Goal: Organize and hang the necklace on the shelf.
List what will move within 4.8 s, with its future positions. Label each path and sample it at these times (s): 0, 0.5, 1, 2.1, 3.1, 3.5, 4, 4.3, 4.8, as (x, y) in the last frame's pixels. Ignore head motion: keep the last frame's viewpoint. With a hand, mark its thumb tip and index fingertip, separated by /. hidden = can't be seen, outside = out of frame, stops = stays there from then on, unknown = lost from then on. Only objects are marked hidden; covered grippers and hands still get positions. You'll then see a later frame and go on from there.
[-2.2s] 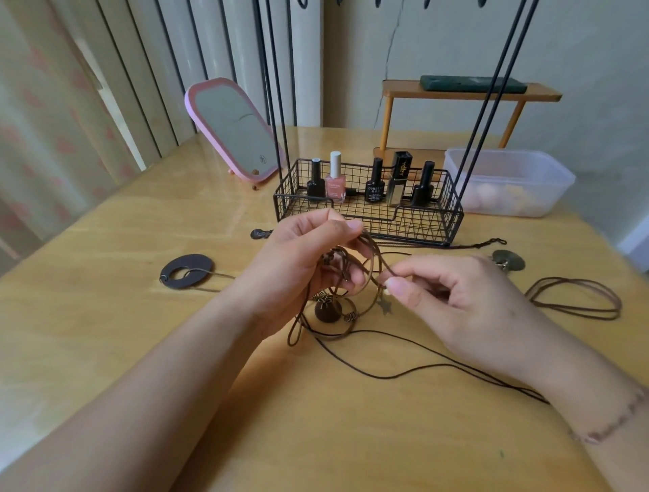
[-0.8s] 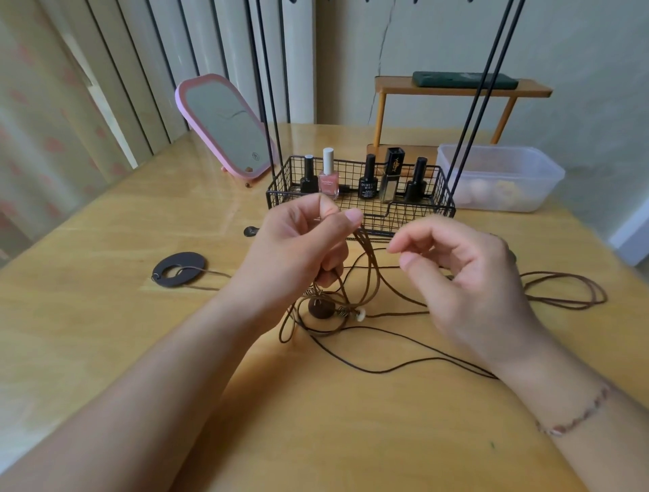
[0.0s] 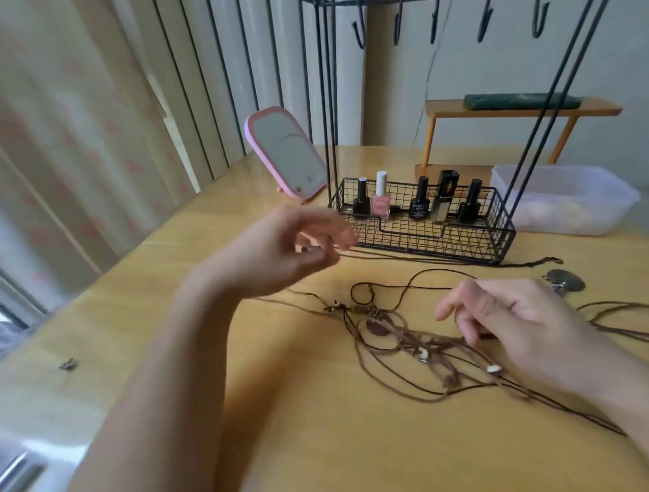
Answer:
brown cord necklace with large ring pendant: (299, 301) (305, 309) (307, 295) (216, 305) (216, 301) (218, 301) (225, 299) (228, 299) (239, 299)
brown cord necklace with leaf pendant: (441, 357) (441, 357) (441, 357) (441, 354) (452, 337) (453, 334) (473, 328) (483, 331) (597, 322)
black cord necklace with flower pendant: (477, 385) (477, 385) (477, 385) (485, 387) (474, 371) (465, 372) (453, 365) (459, 368) (464, 364)
left hand: (338, 260)/(356, 249) (288, 316)/(303, 302) (322, 246)/(317, 244) (225, 261)/(238, 254) (400, 266)/(395, 271) (391, 249)/(382, 263) (388, 253)/(387, 267) (393, 252)/(387, 267) (389, 249)/(387, 258)
right hand: (473, 283)/(436, 323) (467, 271)/(427, 276) (410, 249)/(383, 230) (407, 319)/(381, 260) (434, 276)/(429, 287) (454, 262)/(441, 283) (494, 231)/(490, 260) (471, 253)/(521, 304) (423, 284)/(412, 276)

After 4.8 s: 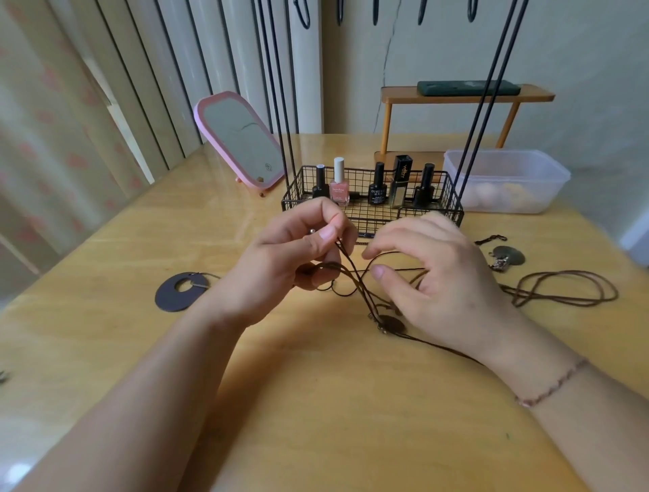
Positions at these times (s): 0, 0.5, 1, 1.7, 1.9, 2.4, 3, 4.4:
brown cord necklace with large ring pendant: (182, 291) (182, 290) (271, 289) (278, 282) (281, 275) (288, 290) stops
brown cord necklace with leaf pendant: (527, 289) (503, 289) (414, 290) (449, 296) (454, 292) (476, 284) (473, 299) (509, 301)
black cord necklace with flower pendant: (411, 338) (355, 289) (456, 353) (460, 342) (459, 343) (473, 339) (411, 342) (326, 343)
left hand: (339, 232)/(337, 241) (326, 224)/(318, 235) (306, 226)/(299, 240) (319, 243)/(308, 252) (314, 239)/(311, 251) (323, 230)/(310, 245) (320, 276)/(289, 313) (256, 338)/(237, 323)
right hand: (376, 265)/(365, 258) (367, 310)/(355, 285) (381, 300)/(380, 294) (438, 223)/(433, 239) (440, 214)/(437, 232) (511, 181)/(495, 205) (464, 270)/(476, 281) (315, 334)/(334, 306)

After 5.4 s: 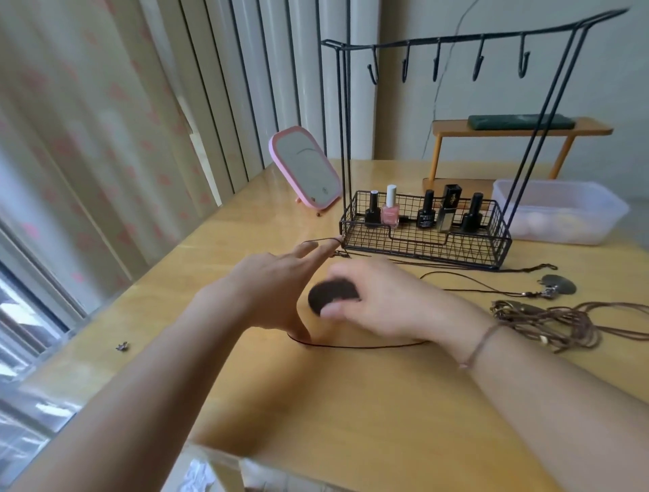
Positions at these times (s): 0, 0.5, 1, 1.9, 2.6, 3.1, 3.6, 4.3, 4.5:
brown cord necklace with large ring pendant: (333, 296) hidden hidden (454, 390) (454, 390) (454, 390) (454, 390) (453, 395) (449, 385)
brown cord necklace with leaf pendant: (548, 323) (548, 323) (548, 323) (548, 323) (548, 323) (538, 327) (535, 397) (533, 400) (533, 383)
black cord necklace with flower pendant: (355, 346) hidden hidden (451, 206) (339, 266) (332, 271) stops
black cord necklace with small bead pendant: (467, 284) (467, 284) (467, 284) (467, 284) (467, 284) (462, 279) (432, 278) (474, 303) (474, 303)

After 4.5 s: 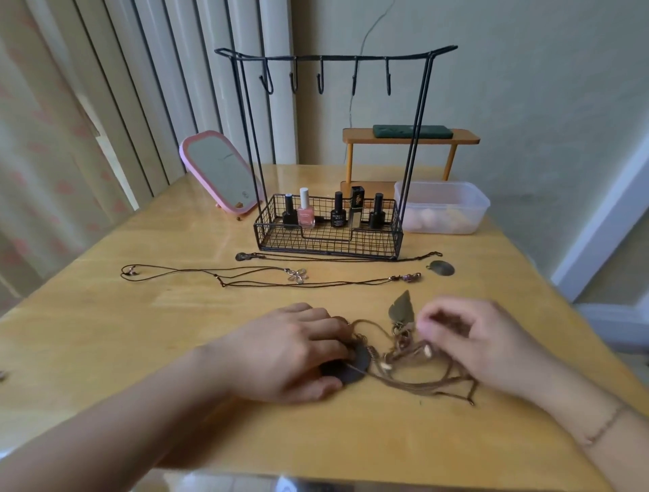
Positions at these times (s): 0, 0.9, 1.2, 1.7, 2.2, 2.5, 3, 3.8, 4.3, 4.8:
brown cord necklace with large ring pendant: (348, 363) (149, 307) (173, 307) (323, 273) (214, 306) (212, 302) (215, 305) (213, 303) (216, 306) (224, 303)
brown cord necklace with leaf pendant: (411, 350) (467, 327) (467, 327) (439, 335) (433, 342) (420, 336) (423, 325) (424, 338) (430, 341) (426, 317)
left hand: (339, 380)/(347, 354) (143, 311)/(141, 305) (178, 315)/(201, 305) (311, 268)/(307, 292) (237, 266)/(238, 282) (346, 292)/(346, 277) (350, 285)/(347, 300) (313, 286)/(315, 304) (359, 322)/(360, 318) (323, 248)/(332, 252)
right hand: (412, 326)/(418, 337) (496, 289)/(492, 288) (326, 338)/(322, 306) (349, 261)/(354, 284) (405, 322)/(391, 319) (391, 301)/(371, 304) (439, 255)/(424, 256) (452, 290)/(443, 339) (425, 325)/(427, 326) (459, 267)/(436, 264)

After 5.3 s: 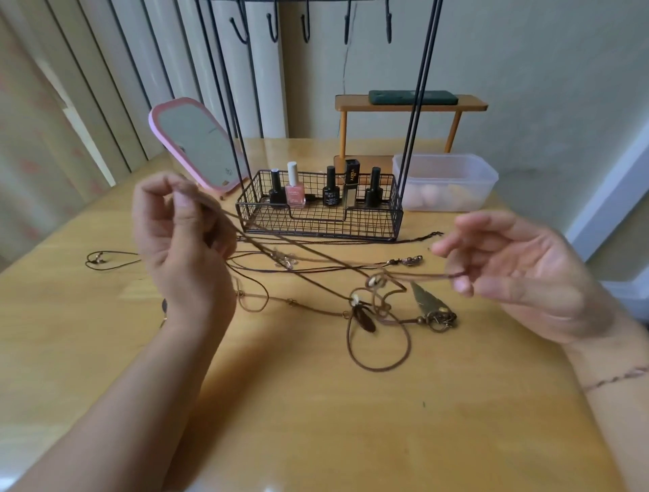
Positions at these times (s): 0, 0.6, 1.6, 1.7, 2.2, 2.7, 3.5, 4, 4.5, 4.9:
brown cord necklace with large ring pendant: (248, 296) (182, 295) (210, 311) (207, 314) (179, 299) (183, 300) (170, 306) (228, 316) (247, 323) (254, 325)
brown cord necklace with leaf pendant: (431, 307) (430, 308) (430, 308) (430, 308) (430, 308) (401, 349) (452, 321) (436, 317) (442, 316) (443, 314)
left hand: (192, 190)/(193, 195) (324, 293)/(320, 314) (169, 173)/(175, 183) (140, 170)/(148, 177) (232, 200)/(230, 205) (378, 327)/(366, 319) (170, 178)/(183, 184) (353, 177)/(367, 191) (380, 209)/(387, 211) (388, 245)/(381, 252)
right hand: (481, 275)/(455, 219) (437, 291)/(423, 288) (426, 268)/(416, 259) (385, 287)/(371, 276) (335, 293)/(352, 295) (378, 332)/(383, 331) (502, 153)/(469, 206) (358, 118)/(351, 154) (390, 161)/(372, 191) (406, 184)/(390, 179)

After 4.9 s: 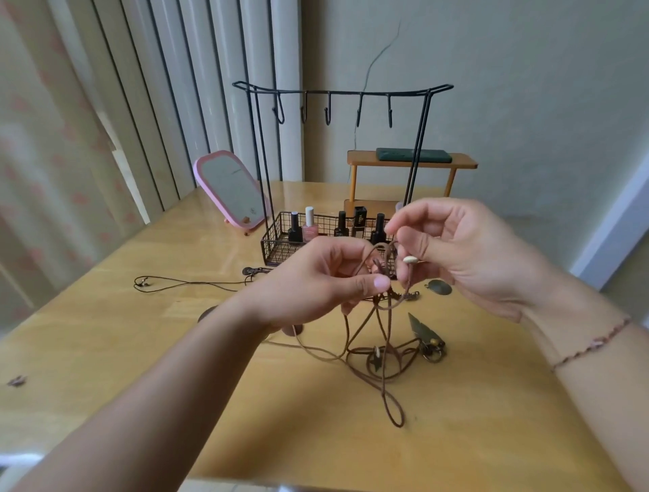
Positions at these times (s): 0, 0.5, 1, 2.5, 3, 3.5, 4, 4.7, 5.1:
brown cord necklace with large ring pendant: (284, 337) (284, 335) (214, 315) (269, 327) (222, 327) (112, 330) (87, 339) (120, 334) (171, 334)
left hand: (384, 282)/(379, 286) (381, 286)/(373, 282) (383, 292)/(375, 286) (292, 343)/(299, 310) (250, 336)/(258, 293) (129, 325)/(123, 331) (278, 329)/(281, 287) (283, 297)/(280, 303) (262, 213)/(271, 227)
right hand: (396, 240)/(386, 235) (400, 259)/(393, 251) (380, 269)/(382, 272) (450, 248)/(440, 256) (453, 258)/(441, 264) (456, 264)/(444, 268) (454, 258)/(446, 281) (480, 268)/(466, 287) (424, 278)/(408, 278)

